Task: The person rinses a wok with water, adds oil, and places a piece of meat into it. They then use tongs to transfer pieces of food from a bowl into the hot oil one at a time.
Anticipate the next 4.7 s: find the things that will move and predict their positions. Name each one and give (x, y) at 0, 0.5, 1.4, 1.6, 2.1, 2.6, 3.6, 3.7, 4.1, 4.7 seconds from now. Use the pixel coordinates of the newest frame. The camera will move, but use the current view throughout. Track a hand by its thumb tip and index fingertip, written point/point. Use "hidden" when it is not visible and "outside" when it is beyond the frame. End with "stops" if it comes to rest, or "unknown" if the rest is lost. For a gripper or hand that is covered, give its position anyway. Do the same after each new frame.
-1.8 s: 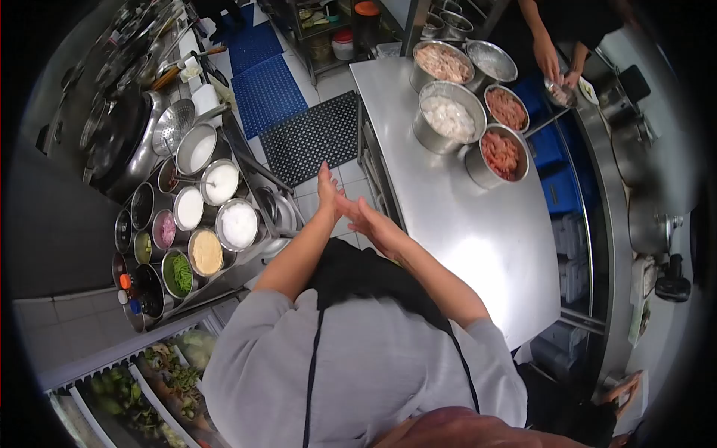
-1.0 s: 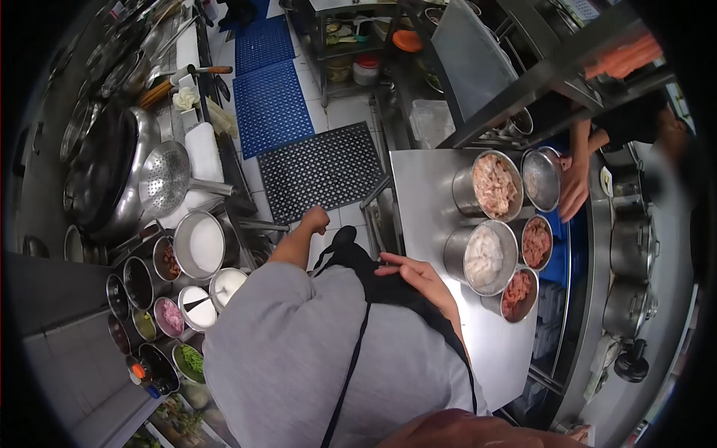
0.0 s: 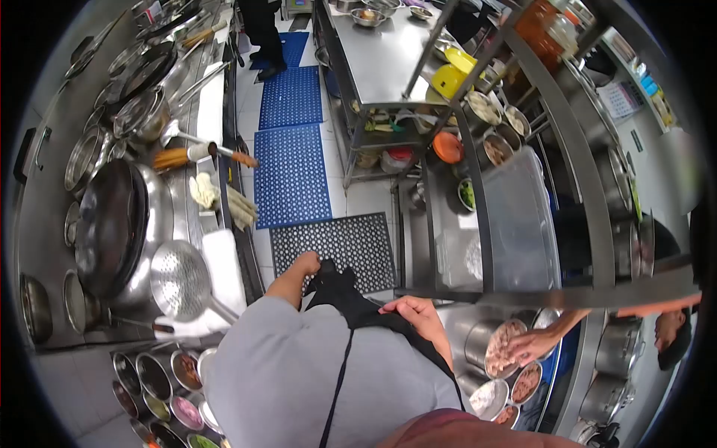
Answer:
left hand: (316, 265)/(317, 265) (300, 226)/(303, 221) (272, 153)/(263, 158) (259, 163)/(254, 168) (249, 91)/(256, 94) (239, 99)/(243, 107) (259, 107)/(262, 111) (253, 102)/(258, 108) (223, 102)/(226, 108) (242, 144)/(236, 150)
right hand: (399, 304)/(387, 309) (335, 192)/(347, 203) (310, 113)/(309, 113) (301, 110)/(302, 113) (303, 106)/(315, 114) (252, 81)/(253, 85) (246, 76)/(247, 78) (269, 92)/(271, 90) (284, 100)/(285, 100) (253, 110)/(258, 109)

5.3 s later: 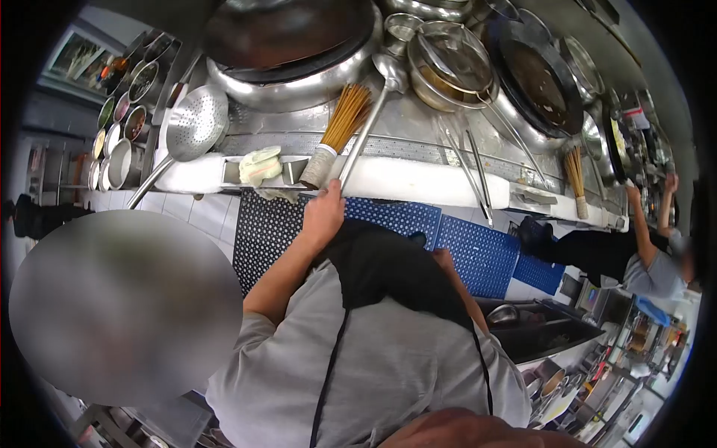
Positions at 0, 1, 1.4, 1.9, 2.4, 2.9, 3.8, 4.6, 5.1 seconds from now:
steel ladle with wooden handle: (365, 129) (377, 118) stops
shallow steel bowl: (488, 406) (488, 406) (488, 406) (484, 409) (462, 415) (462, 415) (462, 415) hidden hidden
block of roast pork belly: (489, 407) (489, 407) (489, 407) (485, 408) (464, 414) (464, 414) (464, 414) hidden hidden
left hand: (343, 199)/(336, 186) (434, 273)/(437, 273) (444, 272)/(442, 269) (436, 267)/(434, 264) (425, 255)/(422, 253) (421, 249)/(417, 247) (402, 245)/(402, 242) (280, 206)/(280, 196) (232, 176)/(237, 169)
right hand: (426, 252)/(428, 257) (448, 301)/(443, 300) (493, 378)/(487, 368) (470, 409)/(468, 404) (469, 385)/(461, 381) (474, 376)/(468, 379) (448, 335)/(447, 333) (337, 201)/(344, 189) (333, 219)/(339, 209)

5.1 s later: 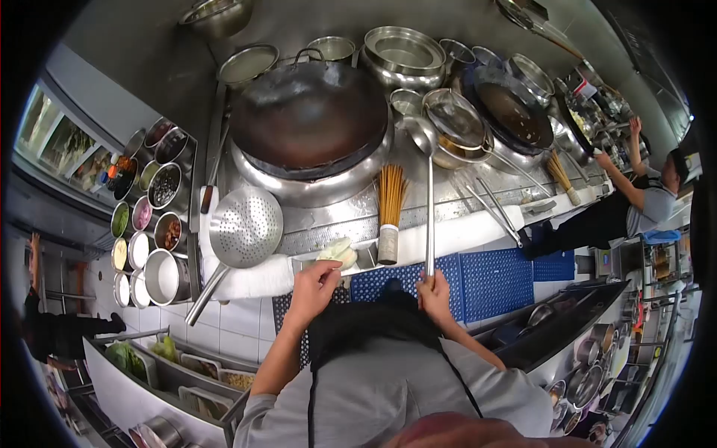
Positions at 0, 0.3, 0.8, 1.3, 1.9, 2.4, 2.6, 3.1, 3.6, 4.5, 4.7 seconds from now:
steel ladle with wooden handle: (430, 196) (431, 94) (398, 20) (414, 64) (395, 106) (410, 78) (418, 61) (421, 56) (384, 109) (422, 58) (415, 53)
left hand: (336, 272)/(338, 265) (328, 202)/(319, 171) (329, 168)/(325, 163) (328, 169)/(325, 165) (322, 177)/(320, 164) (244, 244)/(245, 236) (232, 242)/(246, 247) (279, 104)/(283, 104) (320, 103)/(322, 101) (311, 95)/(313, 96) (348, 72)/(354, 80)
right hand: (420, 284)/(421, 275) (428, 143)/(426, 132) (401, 27)/(401, 30) (416, 70)/(417, 70) (417, 110)/(395, 111) (419, 112)/(414, 101) (419, 83)/(419, 84) (435, 54)/(425, 57) (409, 130)/(397, 123) (433, 56)/(435, 59) (430, 50)/(419, 54)

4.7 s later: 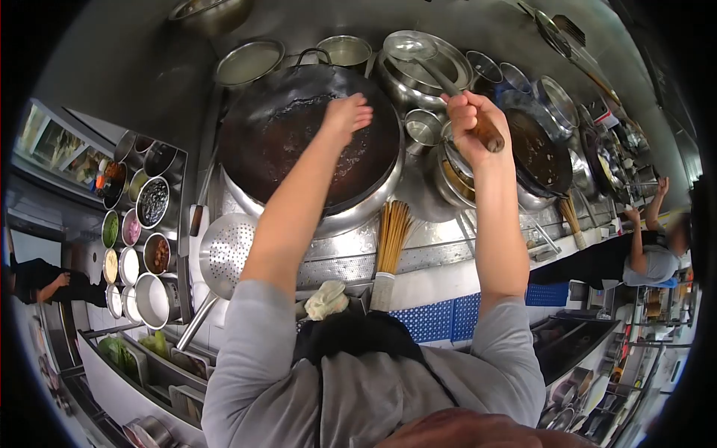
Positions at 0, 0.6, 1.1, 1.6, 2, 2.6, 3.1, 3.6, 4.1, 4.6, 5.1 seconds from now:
steel ladle with wooden handle: (443, 81) (316, 182) (313, 196) (309, 139) (298, 65) (423, 82) (439, 74) (367, 103) (299, 72) (265, 43) (368, 107)
left hand: (359, 95)/(366, 103) (316, 136)/(316, 143) (310, 146)/(311, 149) (310, 104)/(318, 112) (284, 36)/(297, 34) (308, 122)/(313, 122) (311, 123)/(317, 125) (339, 69)/(352, 75) (288, 19)/(295, 19) (284, 39)/(291, 54) (382, 94)/(381, 101)
right hand: (467, 94)/(451, 95) (328, 110)/(333, 114) (291, 93)/(299, 95) (327, 51)/(309, 53) (296, 84)/(310, 65) (419, 89)/(420, 95) (438, 67)/(441, 73) (367, 91)/(363, 96) (285, 56)/(282, 60) (292, 103)/(308, 101) (341, 198)/(361, 193)

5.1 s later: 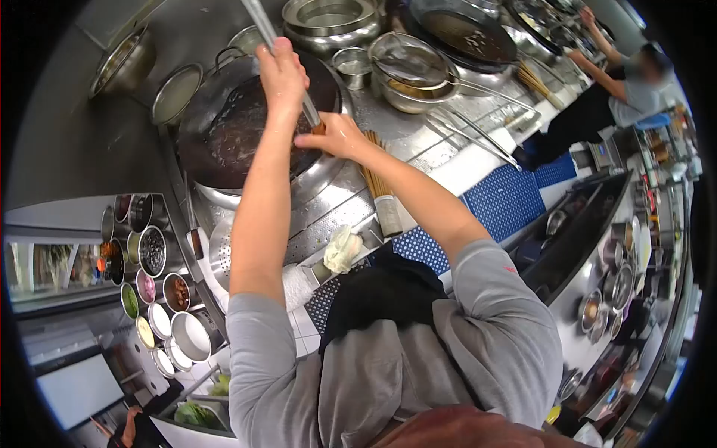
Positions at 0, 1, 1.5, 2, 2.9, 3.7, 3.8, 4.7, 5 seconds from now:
steel ladle with wooden handle: (280, 56) (400, 174) stops
yellowish wiping cloth: hidden hidden hidden hidden (362, 272) (363, 286) (349, 280) hidden hidden
left hand: (283, 38)/(288, 46) (405, 186)/(394, 172) (405, 171)/(399, 153) (477, 198)/(475, 186) (369, 289)/(371, 285) (349, 301)/(349, 283) (346, 294)/(348, 280) (442, 301)/(439, 299) (442, 294)/(438, 297)
right hand: (300, 143)/(318, 133) (481, 170)/(483, 171) (568, 175)/(572, 186) (502, 201)/(495, 191) (440, 264)/(427, 261) (377, 303)/(373, 301) (389, 296)/(381, 294) outside outside

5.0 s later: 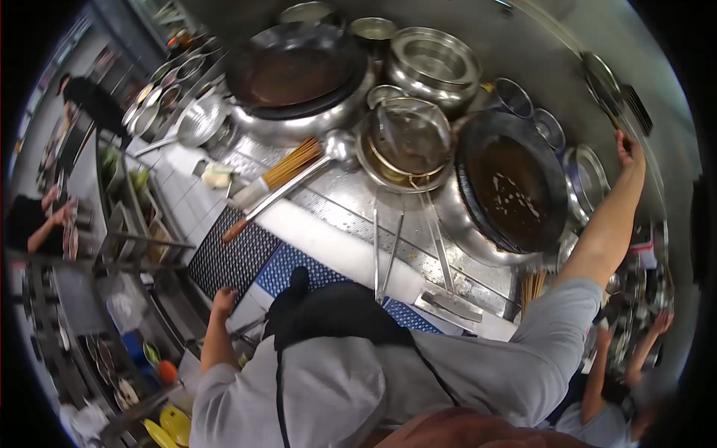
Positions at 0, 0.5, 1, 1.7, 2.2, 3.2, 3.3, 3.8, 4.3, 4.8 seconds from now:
shallow steel bowl: outside outside outside outside outside (399, 354) (404, 315) (370, 162) (417, 146) (528, 168)
block of roast pork belly: outside outside outside outside outside (398, 352) (405, 313) (373, 157) (416, 145) (508, 217)
mesh skimmer with wooden handle: (607, 95) (558, 100) (508, 156) (512, 194) (505, 211) (505, 211) (505, 211) (512, 200) (548, 211) (513, 230)
left hand: (236, 292)/(235, 291) (269, 278)/(270, 274) (268, 263)/(283, 259) (308, 308)/(323, 307) (330, 350)/(336, 350) (355, 344)/(363, 343) (363, 308)/(370, 307) (350, 143)/(337, 150) (404, 117)/(395, 124) (513, 147)/(514, 138)
right hand: (626, 133)/(622, 131) (548, 157)/(540, 143) (436, 248)/(463, 230) (449, 248)/(474, 240) (378, 387)/(385, 385) (371, 385)/(384, 384) (384, 351)/(393, 346) (447, 254)/(476, 256) (486, 277)/(491, 273) (474, 302)/(471, 295)

